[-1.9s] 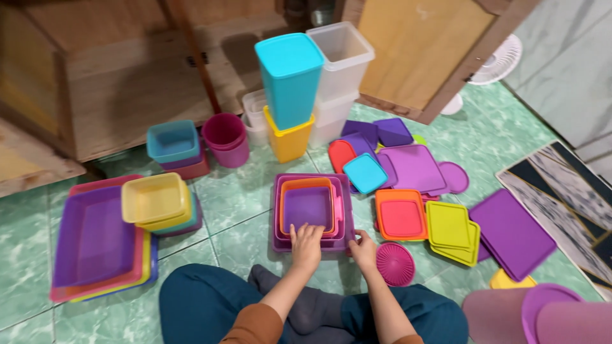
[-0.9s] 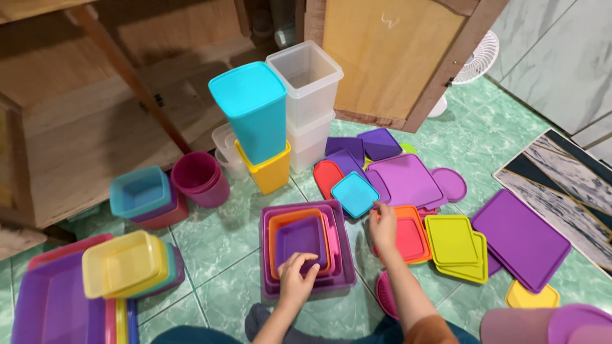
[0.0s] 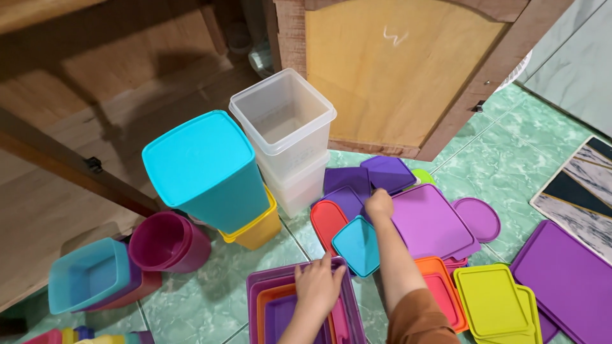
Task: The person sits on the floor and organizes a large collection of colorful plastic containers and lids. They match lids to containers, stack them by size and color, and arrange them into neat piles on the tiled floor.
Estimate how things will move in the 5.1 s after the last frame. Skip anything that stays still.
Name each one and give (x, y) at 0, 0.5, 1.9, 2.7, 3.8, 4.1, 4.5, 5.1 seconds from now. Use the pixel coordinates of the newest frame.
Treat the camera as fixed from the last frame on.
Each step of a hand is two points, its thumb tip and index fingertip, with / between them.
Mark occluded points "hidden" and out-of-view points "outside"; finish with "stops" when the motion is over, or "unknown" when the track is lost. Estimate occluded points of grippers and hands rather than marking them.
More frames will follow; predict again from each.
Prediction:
purple square lid: (346, 181) (362, 222) (289, 335) outside outside outside outside outside
translucent purple square container: (283, 318) (283, 318) outside outside outside outside outside outside
left hand: (343, 269)/(329, 253) (340, 243)/(321, 214) outside outside outside outside/(287, 340) outside outside
right hand: (372, 198)/(374, 192) (388, 237)/(389, 230) outside outside outside outside outside outside

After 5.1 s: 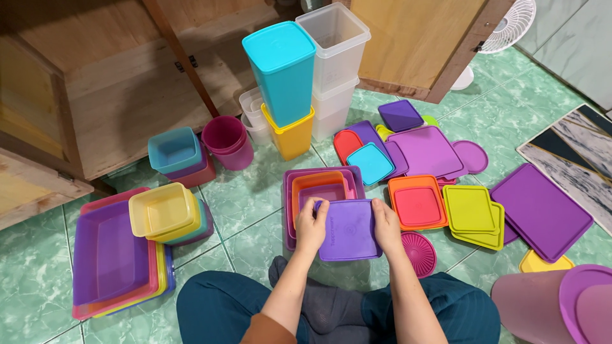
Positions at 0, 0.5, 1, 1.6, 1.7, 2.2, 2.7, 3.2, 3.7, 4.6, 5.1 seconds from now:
purple square lid: (348, 229) (365, 200) (255, 197) (252, 203) (244, 205) stops
translucent purple square container: (348, 232) (365, 205) (257, 203) (253, 208) (247, 212) stops
purple square lid: (400, 115) (400, 115) (400, 115) (400, 115) (400, 115) (400, 115) (398, 119) (393, 120) (389, 155) (280, 186) (267, 198)
translucent purple square container: (320, 193) (320, 193) (320, 193) (320, 193) (320, 193) (320, 193) (320, 193) (320, 193) (320, 193) (316, 215) (314, 191)
left hand: (327, 203)/(324, 205) (288, 205)/(289, 198) (238, 218)/(232, 210) (246, 215)/(225, 205) (263, 201)/(246, 188) (373, 171)/(373, 153) (393, 167)/(393, 140) (390, 169)/(391, 142) (370, 162)/(372, 163) (271, 213)/(272, 207) (269, 223)/(270, 218)
right hand: (376, 200)/(368, 206) (400, 206)/(389, 205) (274, 210)/(273, 197) (264, 215)/(271, 197) (274, 207)/(279, 188) (393, 152)/(396, 142) (420, 125)/(427, 122) (415, 125)/(416, 126) (413, 176)/(414, 168) (329, 194)/(330, 192) (341, 179)/(346, 177)

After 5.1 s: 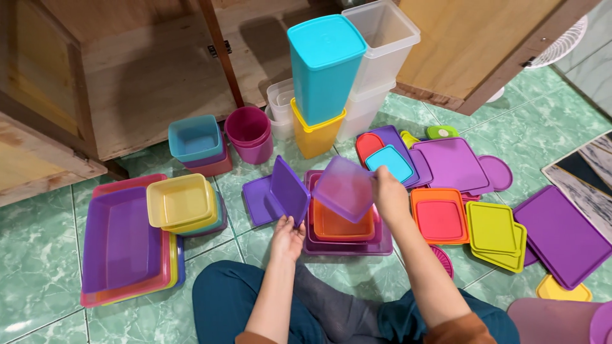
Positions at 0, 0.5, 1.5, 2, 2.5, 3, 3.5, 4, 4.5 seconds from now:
purple square lid: (290, 191) (348, 199) (379, 207) (386, 216) (373, 230) (370, 239) (367, 223) (277, 193) (267, 197)
translucent purple square container: (344, 189) (391, 203) (379, 213) (384, 221) (371, 233) (369, 242) (366, 227) (279, 199) (269, 203)
left hand: (291, 216)/(292, 211) (333, 222)/(333, 217) (351, 226)/(358, 219) (362, 236)/(355, 218) (347, 204)/(343, 200) (348, 209)/(345, 209) (345, 235)/(334, 213) (261, 214)/(257, 210) (257, 223)/(254, 215)
right hand: (373, 180)/(379, 178) (416, 217)/(415, 201) (412, 229)/(412, 207) (420, 216)/(410, 219) (405, 227)/(396, 229) (398, 208)/(389, 212) (403, 196)/(390, 208) (306, 206)/(307, 189) (291, 211)/(291, 194)

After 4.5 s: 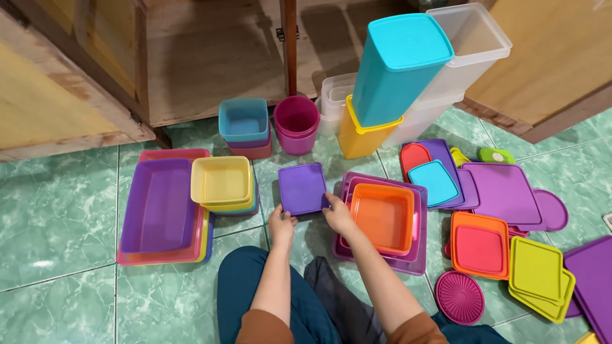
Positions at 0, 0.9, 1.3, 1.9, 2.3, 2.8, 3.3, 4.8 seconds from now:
orange square container: (382, 218) (389, 218) (410, 219) (457, 237) (449, 242) (451, 243) (451, 243) (440, 241)
orange square lid: (479, 245) (479, 245) (479, 245) (471, 246) (466, 243) (504, 244) (541, 246) (451, 242)
small coral-red square lid: (479, 249) (479, 249) (479, 249) (479, 249) (479, 249) (508, 249) (510, 265) (510, 265)
left hand: (288, 212)/(285, 203) (354, 218)/(348, 197) (374, 219)/(366, 192) (418, 240)/(400, 214) (411, 243)/(394, 218) (412, 242)/(396, 217) (415, 242)/(397, 217) (406, 233)/(397, 216)
right hand: (324, 208)/(327, 190) (409, 230)/(412, 222) (447, 239)/(440, 227) (478, 267)/(478, 269) (483, 274)/(485, 279) (519, 275)/(528, 280) (548, 289)/(574, 295) (463, 273)/(457, 259)

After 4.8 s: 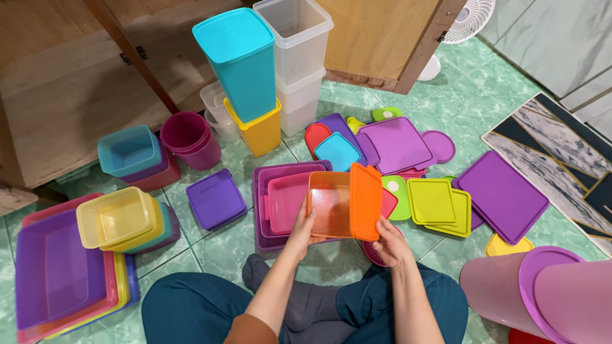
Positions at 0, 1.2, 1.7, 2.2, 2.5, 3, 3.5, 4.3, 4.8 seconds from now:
orange square container: (333, 204) (339, 209) (339, 208) (339, 206) (333, 209) (335, 211) (339, 209) (343, 209) (341, 228)
orange square lid: (365, 202) (342, 205) (341, 204) (381, 218) (364, 200) (340, 206) (341, 205) (345, 205) (340, 226)
left hand: (313, 209)/(308, 197) (318, 209)/(311, 195) (321, 211)/(313, 196) (313, 206)/(308, 194) (310, 208)/(309, 196) (313, 207)/(310, 197) (310, 205)/(309, 197) (324, 225)/(314, 200) (311, 189)/(317, 191)
right hand: (381, 224)/(375, 214) (375, 218)/(377, 213) (374, 217)/(374, 214) (397, 201)/(396, 197) (372, 175)/(370, 173) (356, 177)/(354, 175) (365, 218)/(363, 216) (362, 220)/(362, 212) (361, 234)/(365, 219)

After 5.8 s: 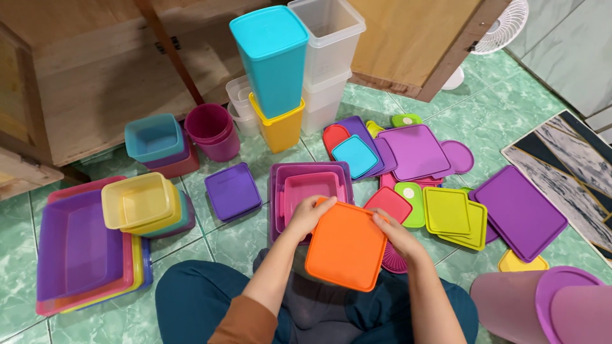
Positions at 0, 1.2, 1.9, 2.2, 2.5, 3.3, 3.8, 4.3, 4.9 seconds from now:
purple square lid: (232, 190) (223, 180) (198, 170) (220, 177) (228, 181) (220, 184) stops
translucent purple square container: (234, 197) (228, 187) (203, 177) (224, 185) (231, 188) (222, 191) stops
orange square container: (346, 248) (293, 181) (239, 198) (236, 206) stops
orange square lid: (346, 246) (294, 176) (239, 194) (236, 202) stops
pink square container with handles: (308, 194) (308, 194) (308, 194) (308, 194) (308, 194) (308, 194) (312, 202) (314, 202) (354, 202)
left hand: (332, 199)/(333, 204) (219, 197)/(211, 200) (194, 194)/(187, 185) (211, 196)/(206, 188) (217, 198)/(212, 191) (220, 199)/(186, 193) (292, 218)/(281, 198) (292, 217)/(277, 195) (337, 211)/(310, 195)
right hand: (376, 213)/(363, 214) (317, 207)/(331, 189) (228, 222)/(250, 203) (224, 225)/(248, 210) (246, 226)/(260, 215) (254, 198)/(256, 187) (336, 204)/(347, 190) (339, 190)/(348, 188) (390, 213)/(383, 220)

